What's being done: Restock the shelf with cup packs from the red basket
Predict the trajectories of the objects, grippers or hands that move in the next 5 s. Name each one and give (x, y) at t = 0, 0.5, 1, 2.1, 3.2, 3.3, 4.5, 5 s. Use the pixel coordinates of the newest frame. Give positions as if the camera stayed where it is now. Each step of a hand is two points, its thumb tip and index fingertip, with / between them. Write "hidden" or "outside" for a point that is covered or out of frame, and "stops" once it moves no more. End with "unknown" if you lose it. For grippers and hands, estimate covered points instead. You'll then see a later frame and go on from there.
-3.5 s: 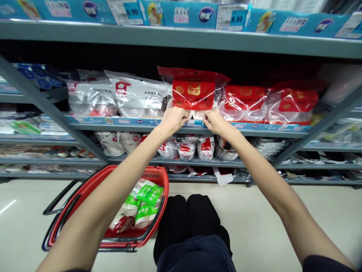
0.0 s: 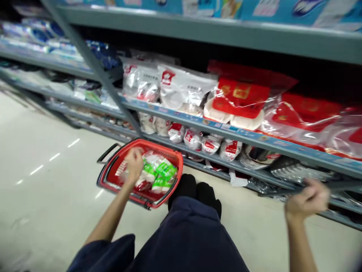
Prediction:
green pack of clear plastic cups (blue 50 label): (163, 172) (154, 170) (143, 168) hidden hidden hidden hidden hidden
right hand: (307, 186)/(301, 177) (229, 237)/(230, 232) (223, 230)/(222, 225) unknown

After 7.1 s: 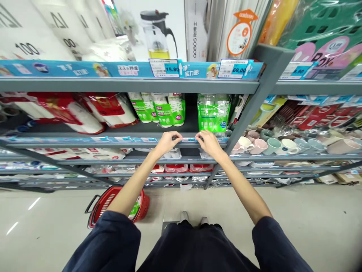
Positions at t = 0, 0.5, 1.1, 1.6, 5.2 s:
left hand: (183, 137)/(182, 139) (193, 138)/(194, 140) (192, 138)/(192, 140) (193, 137)/(193, 137) (122, 252)/(132, 222)
right hand: (196, 137)/(195, 139) (209, 137)/(208, 140) (208, 138)/(207, 140) (208, 138)/(207, 140) (133, 262)/(145, 241)

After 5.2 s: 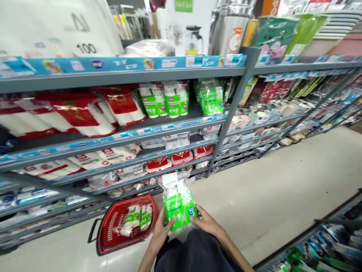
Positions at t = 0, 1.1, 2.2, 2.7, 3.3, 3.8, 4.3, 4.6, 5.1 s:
green pack of clear plastic cups (blue 50 label): (211, 98) hidden (216, 98) (218, 98) stops
green pack of clear plastic cups (blue 50 label): (179, 204) (214, 94) (197, 104) (199, 104) (198, 104) (200, 101) stops
left hand: (176, 218)/(169, 203) (212, 108)/(204, 98) (196, 111)/(190, 109) (198, 115)/(191, 107) (197, 116)/(191, 113) (199, 111)/(192, 110) (187, 113)/(183, 110) (169, 109)/(163, 106) (170, 107)/(167, 106)
right hand: (190, 219)/(189, 208) (221, 110)/(222, 100) (212, 108)/(211, 103) (208, 111)/(209, 106) (216, 106)/(222, 99) (211, 111)/(211, 104) (218, 117)/(218, 111) (211, 135)/(207, 132) (188, 112)/(195, 97)

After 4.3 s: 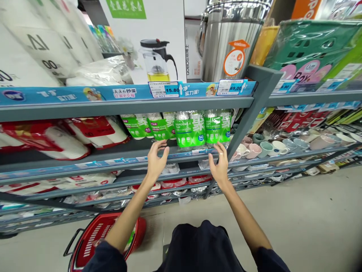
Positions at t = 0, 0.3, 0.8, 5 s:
left hand: (168, 146)/(166, 140) (153, 135)/(147, 130) (158, 130)/(155, 128) outside
right hand: (211, 156)/(212, 147) (198, 178)/(195, 172) (174, 142)/(184, 125) outside

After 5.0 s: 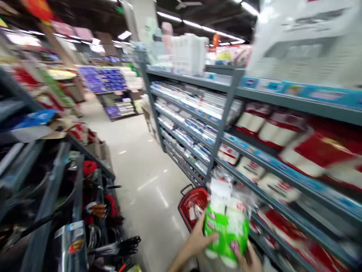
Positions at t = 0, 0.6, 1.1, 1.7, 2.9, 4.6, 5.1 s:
green pack of white paper cups (purple 40 label): (227, 225) outside outside outside outside hidden hidden
left hand: (215, 236)/(210, 208) outside outside outside outside outside (189, 264)/outside
right hand: (224, 229)/(227, 211) outside outside unknown

